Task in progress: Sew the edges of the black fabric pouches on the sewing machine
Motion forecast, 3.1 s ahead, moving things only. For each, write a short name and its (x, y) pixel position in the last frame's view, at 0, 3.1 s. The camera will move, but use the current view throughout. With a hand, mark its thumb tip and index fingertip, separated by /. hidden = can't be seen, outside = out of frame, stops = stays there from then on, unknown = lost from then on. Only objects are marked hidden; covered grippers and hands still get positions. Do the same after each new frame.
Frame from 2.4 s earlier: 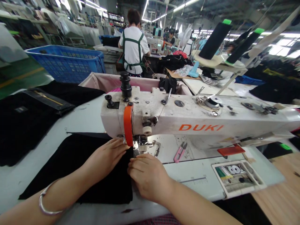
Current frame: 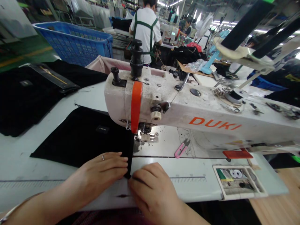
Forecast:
black fabric zipper pouch: (89, 140) (91, 171)
left hand: (115, 172)/(129, 175) (124, 169)/(134, 157)
right hand: (133, 188)/(127, 186) (142, 143)/(137, 143)

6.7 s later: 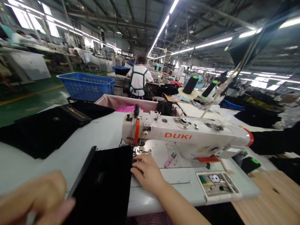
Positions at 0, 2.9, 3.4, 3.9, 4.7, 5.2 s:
black fabric zipper pouch: (103, 186) (103, 189) (105, 177) (106, 166) (113, 141) (114, 134)
right hand: (133, 168)/(131, 168) outside unknown

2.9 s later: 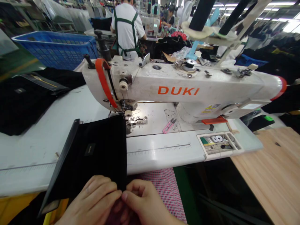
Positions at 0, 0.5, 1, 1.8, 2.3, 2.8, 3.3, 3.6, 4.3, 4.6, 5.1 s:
black fabric zipper pouch: (94, 159) (94, 148) (94, 138) (97, 112) (98, 104) (95, 102) (101, 155) (97, 156) (84, 149) (85, 148) (85, 131)

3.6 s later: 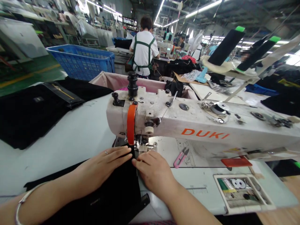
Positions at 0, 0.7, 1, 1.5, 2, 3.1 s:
black fabric zipper pouch: (96, 191) (85, 181) (86, 182) (90, 155) (96, 137) (96, 136)
left hand: (112, 164)/(132, 157) (110, 224)/(126, 189) (120, 213)/(133, 188) (121, 175)/(133, 164) (123, 157)/(131, 151) (129, 147)/(132, 150)
right hand: (138, 164)/(132, 163) (136, 194)/(136, 208) (138, 183)/(131, 189) (141, 167)/(129, 163) (144, 158)/(136, 154) (139, 154)/(135, 157)

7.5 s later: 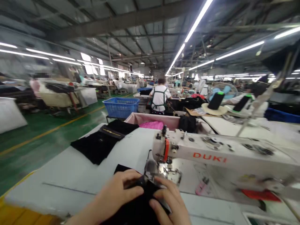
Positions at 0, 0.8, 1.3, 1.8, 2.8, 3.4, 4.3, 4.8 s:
black fabric zipper pouch: (134, 201) (140, 210) (110, 208) (129, 178) (128, 180) (130, 178) (133, 176) (134, 176)
left hand: (143, 189)/(145, 188) (133, 191)/(132, 189) (142, 179)/(140, 173) unknown
right hand: (155, 200)/(154, 201) (158, 203)/(160, 207) outside/(126, 223) (157, 187)/(154, 183) (158, 195)/(152, 184) (170, 199)/(160, 185) outside (156, 212)/(155, 209)

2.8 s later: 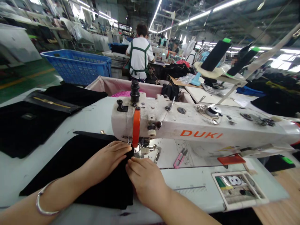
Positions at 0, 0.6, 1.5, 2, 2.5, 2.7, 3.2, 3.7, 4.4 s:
left hand: (124, 155)/(132, 149) (117, 203)/(129, 162) (102, 178)/(110, 162) (102, 177)/(111, 163) (102, 177)/(110, 163) (102, 176)/(109, 163) (102, 176)/(109, 162) (102, 176)/(109, 163) (111, 200)/(133, 179)
right hand: (130, 177)/(123, 167) (144, 179)/(132, 167) (118, 224)/outside (124, 203)/(122, 203) (123, 206)/(125, 205) (129, 201)/(124, 207) (123, 212)/(129, 200) (128, 210)/(128, 206) (124, 207)/(123, 214)

